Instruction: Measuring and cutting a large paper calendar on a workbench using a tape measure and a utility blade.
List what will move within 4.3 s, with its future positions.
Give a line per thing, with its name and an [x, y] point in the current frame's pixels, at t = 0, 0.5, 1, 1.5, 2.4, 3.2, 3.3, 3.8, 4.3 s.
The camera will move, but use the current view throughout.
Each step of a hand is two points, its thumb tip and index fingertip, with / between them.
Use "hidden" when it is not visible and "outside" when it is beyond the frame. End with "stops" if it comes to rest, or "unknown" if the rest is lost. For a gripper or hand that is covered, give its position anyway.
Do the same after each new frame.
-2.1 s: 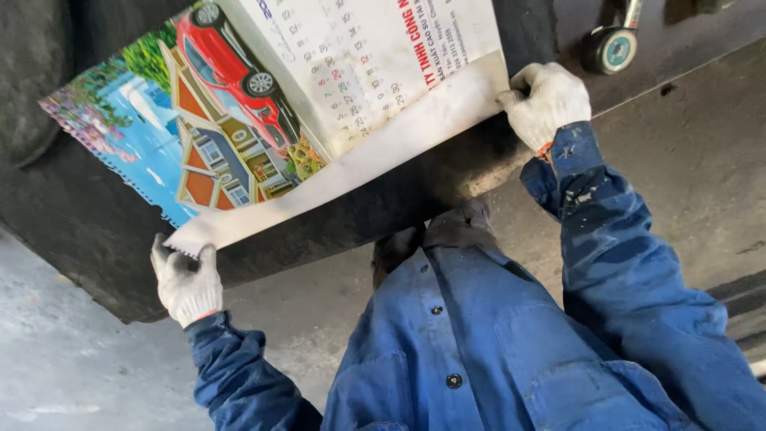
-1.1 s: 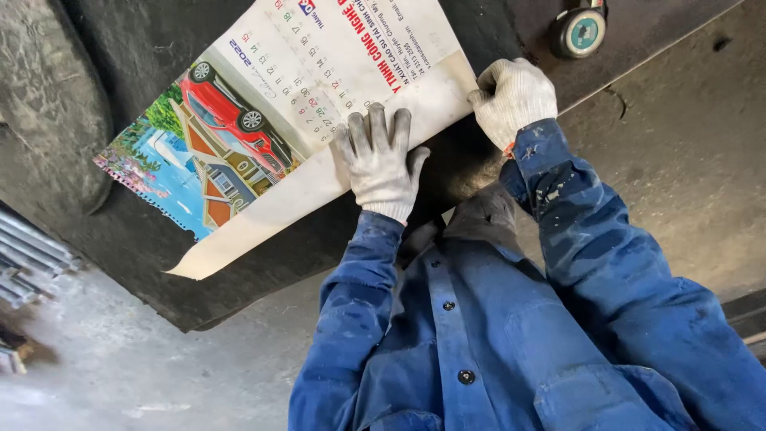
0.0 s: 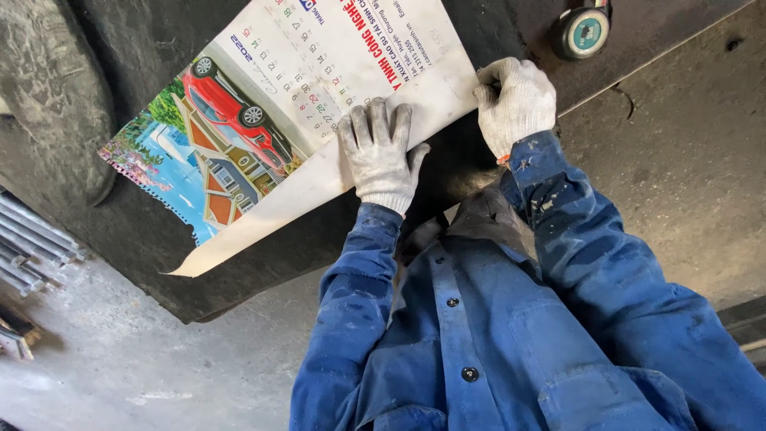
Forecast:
large paper calendar: [293, 117] [293, 116] [291, 117] [285, 118] [308, 141] [309, 143] [309, 140] [312, 137] [305, 148]
left hand: [427, 150]/[403, 105] [427, 150]/[405, 104] [412, 142]/[402, 103] [417, 155]/[401, 104] [282, 204]/[243, 179] [310, 189]/[263, 172] [279, 203]/[231, 193] [249, 221]/[203, 225] [238, 225]/[196, 234]
right hand: [477, 91]/[486, 79] [478, 91]/[486, 81] [404, 138]/[406, 91] [405, 138]/[408, 87] [392, 140]/[406, 91] [413, 145]/[419, 92] [408, 142]/[415, 89] [404, 136]/[414, 84] [405, 143]/[415, 87]

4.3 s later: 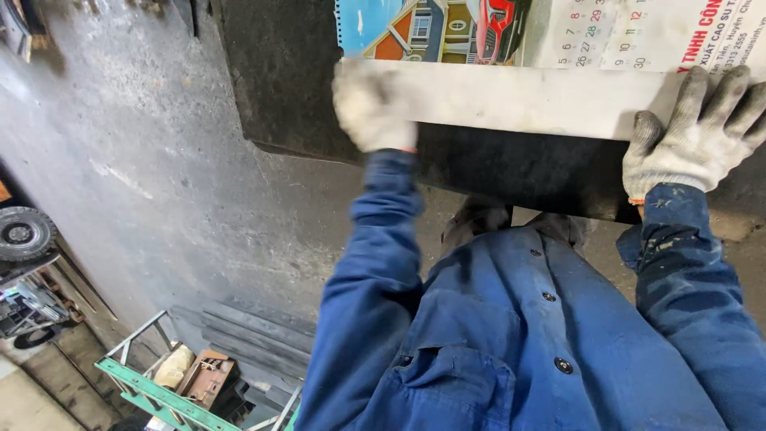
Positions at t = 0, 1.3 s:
left hand: [399, 78]/[354, 56] [331, 85]/[323, 72]

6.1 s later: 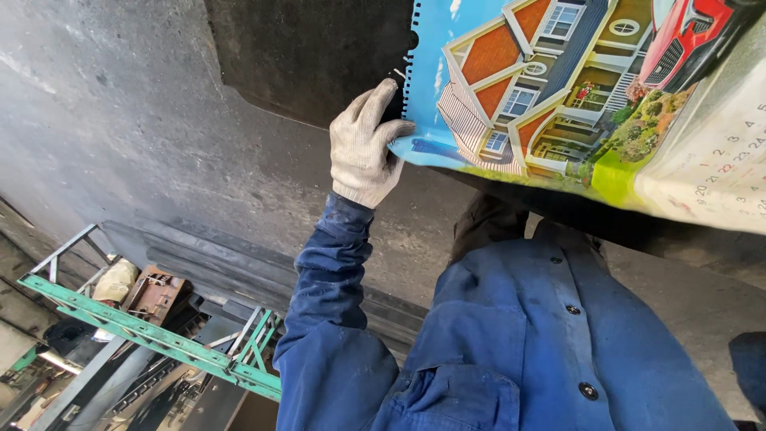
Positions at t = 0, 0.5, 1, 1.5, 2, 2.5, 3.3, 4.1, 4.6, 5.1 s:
large paper calendar: [622, 96] [615, 106] [598, 105] [617, 105] [633, 107] [639, 114] [638, 121] [705, 41] [710, 36] [686, 86]
left hand: [411, 140]/[404, 122] [409, 134]/[399, 125] [407, 134]/[391, 131] [406, 132]/[391, 127] [405, 129]/[392, 130] [409, 128]/[383, 109] [441, 117]/[413, 71] [459, 114]/[437, 63] [449, 127]/[414, 83] [422, 123]/[392, 85]

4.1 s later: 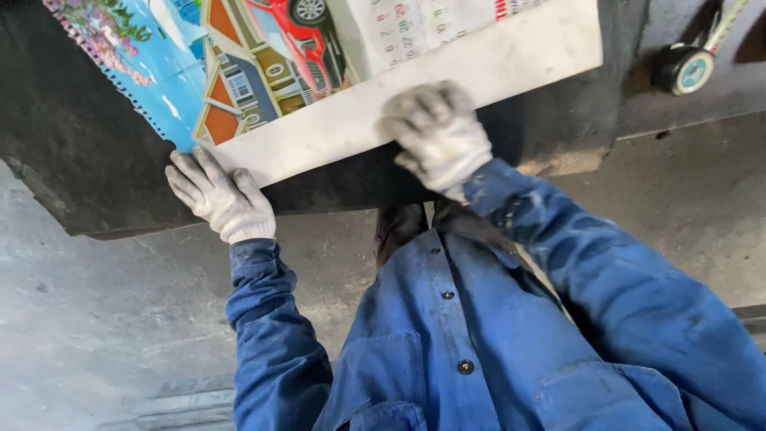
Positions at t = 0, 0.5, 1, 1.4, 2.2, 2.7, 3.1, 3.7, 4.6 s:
large paper calendar: [335, 54] [329, 49] [354, 76] [353, 72] [376, 74] [368, 75] [370, 96] [393, 125] [345, 129]
black tape measure: [687, 69] [687, 69] [687, 69] [687, 69] [687, 69] [687, 69] [673, 60] [518, 176] [272, 360]
left hand: [241, 171]/[194, 147] [241, 184]/[189, 168] [227, 191]/[182, 176] [223, 194]/[183, 177] [462, 177]/[439, 138] [394, 140]/[361, 86] [434, 207]/[415, 177] [424, 222]/[383, 199] [292, 370]/[235, 339]
right hand: [399, 162]/[384, 121] [473, 127]/[480, 80] [509, 133]/[521, 92] [509, 129]/[524, 89] [522, 105]/[560, 57] [616, 116]/[703, 69] [635, 77]/[718, 24] [581, 187]/[620, 140] [292, 351]/[290, 331]

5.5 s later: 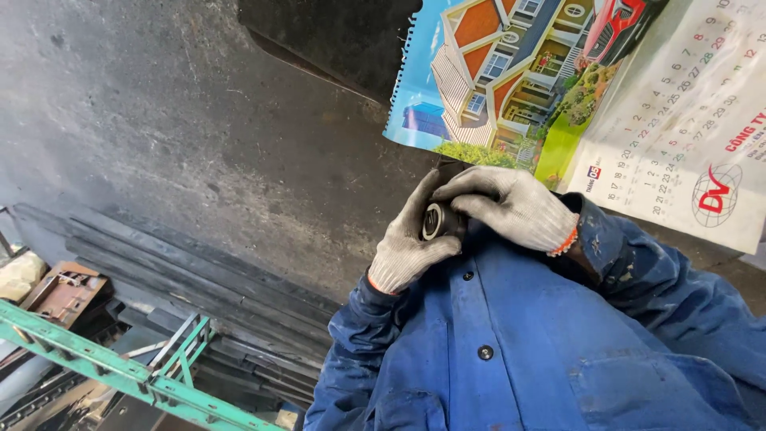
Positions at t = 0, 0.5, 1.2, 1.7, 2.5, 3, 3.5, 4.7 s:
black tape measure: [442, 219] [435, 212] [389, 200] [276, 210] [406, 242] [406, 218] stops
left hand: [461, 247]/[433, 171] [463, 239]/[417, 169] [364, 199]/[374, 174] [243, 231]/[258, 197] [404, 209]/[410, 209] [402, 181]/[405, 184] stops
right hand: [462, 209]/[440, 195] [478, 206]/[455, 181] [456, 210]/[451, 179] [421, 262]/[403, 226] [452, 118]/[447, 68] [456, 144]/[448, 104] stops

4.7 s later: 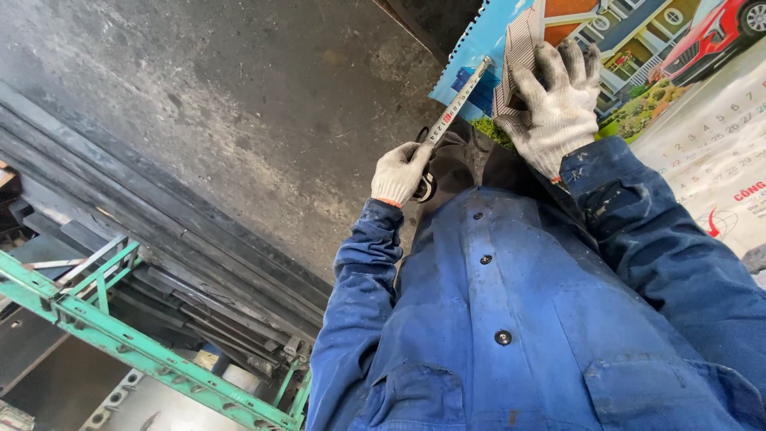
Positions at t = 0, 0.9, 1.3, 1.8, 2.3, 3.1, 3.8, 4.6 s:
black tape measure: [423, 186] [422, 185] [423, 185] [417, 188] [474, 247] [607, 303] [611, 309] [613, 309]
left hand: [430, 145]/[426, 151] [429, 146]/[425, 151] [430, 147]/[428, 152] [426, 150]/[423, 151] [492, 215]/[490, 218] [629, 278]/[622, 277] [635, 284]/[621, 279] [636, 283]/[620, 276]
right hand: [500, 121]/[514, 67] [500, 121]/[516, 68] [502, 119]/[517, 70] [506, 129]/[530, 69] [714, 233]/outside [691, 262]/[751, 229] [702, 265]/[749, 238] [725, 255]/[742, 241]

